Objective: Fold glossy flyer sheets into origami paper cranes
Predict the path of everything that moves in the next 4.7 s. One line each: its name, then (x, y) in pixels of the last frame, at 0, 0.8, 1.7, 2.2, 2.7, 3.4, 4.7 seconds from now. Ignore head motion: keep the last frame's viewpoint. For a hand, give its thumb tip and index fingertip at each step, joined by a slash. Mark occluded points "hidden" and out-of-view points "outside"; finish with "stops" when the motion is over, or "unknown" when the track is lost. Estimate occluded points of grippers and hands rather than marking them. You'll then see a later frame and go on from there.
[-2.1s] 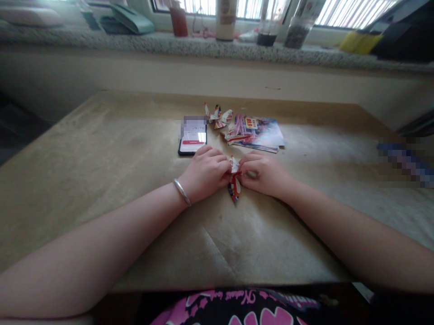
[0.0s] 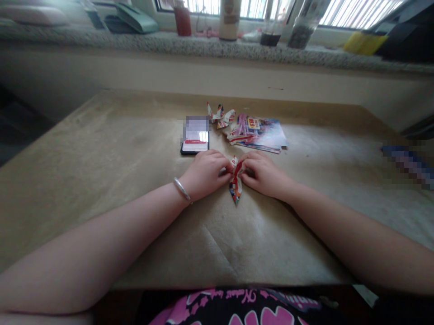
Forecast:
left hand: (232, 174)/(228, 175) (230, 174)/(228, 171) (231, 176)/(237, 174) (229, 175)/(236, 174) (226, 178)/(237, 178) (221, 176)/(233, 178) (235, 178)/(236, 167)
right hand: (241, 175)/(242, 178) (239, 168)/(245, 173) (239, 169)/(244, 170) (238, 171)/(242, 172) (238, 175)/(240, 174) (251, 178)/(237, 182) (239, 177)/(241, 169)

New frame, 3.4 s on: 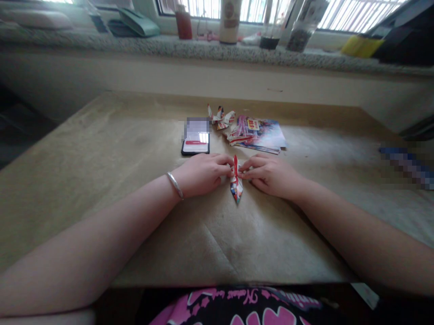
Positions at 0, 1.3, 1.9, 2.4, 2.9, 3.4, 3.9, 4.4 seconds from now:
left hand: (221, 176)/(232, 178) (235, 178)/(236, 167) (235, 178)/(235, 168) (234, 179)/(228, 171) (231, 172)/(232, 171) (231, 173)/(230, 176) (232, 175)/(232, 178) (228, 172)/(229, 173)
right hand: (250, 177)/(237, 181) (239, 176)/(241, 169) (239, 178)/(242, 171) (238, 179)/(239, 176) (237, 174)/(242, 172) (242, 176)/(243, 177) (243, 174)/(238, 177) (245, 174)/(239, 174)

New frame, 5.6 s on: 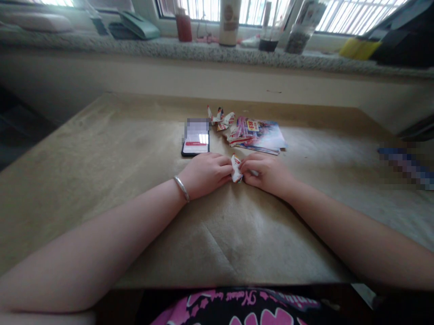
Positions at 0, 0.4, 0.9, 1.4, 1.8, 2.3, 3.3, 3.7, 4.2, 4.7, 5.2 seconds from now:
left hand: (233, 177)/(230, 175) (234, 176)/(226, 175) (234, 175)/(227, 175) (231, 174)/(229, 173) (231, 172)/(229, 174) (230, 170)/(226, 171) (234, 168)/(225, 169) stops
right hand: (245, 174)/(241, 177) (246, 175)/(240, 175) (241, 178)/(239, 178) (239, 175)/(237, 177) (239, 171)/(240, 173) (238, 169)/(241, 172) (239, 166)/(242, 157) (239, 166)/(241, 164) (238, 168)/(240, 168) (238, 168)/(236, 165) (236, 170)/(237, 163)

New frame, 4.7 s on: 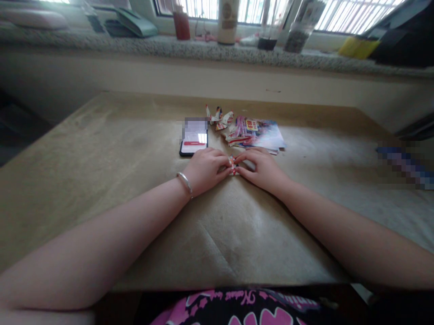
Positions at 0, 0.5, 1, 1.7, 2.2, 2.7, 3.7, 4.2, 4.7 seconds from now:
right hand: (236, 169)/(234, 165) (234, 170)/(235, 163) (235, 173)/(236, 165) (242, 172)/(237, 172) (238, 175)/(237, 174) (240, 169)/(241, 172) (239, 171)/(240, 168) (239, 170)/(241, 171) (240, 171)/(241, 173)

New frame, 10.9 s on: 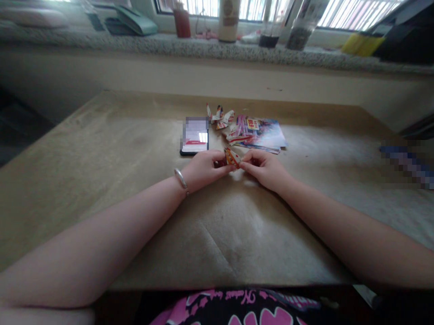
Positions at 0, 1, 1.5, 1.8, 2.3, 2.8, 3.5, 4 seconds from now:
partly folded flyer paper crane: (233, 159) (231, 158) (228, 155) (230, 156) (228, 159) (228, 163) (230, 157) (231, 168)
left hand: (236, 168)/(234, 168) (228, 166)/(222, 170) (226, 164)/(222, 168) (232, 165)/(227, 166) (233, 163)/(227, 167) (237, 160)/(228, 164) (233, 158)/(228, 153) (232, 166)/(232, 166)
right hand: (239, 165)/(243, 169) (232, 168)/(237, 170) (232, 167)/(236, 170) (237, 168)/(241, 172) (235, 174)/(237, 177) (235, 176)/(237, 178) (236, 170)/(243, 174) (238, 161)/(237, 157)

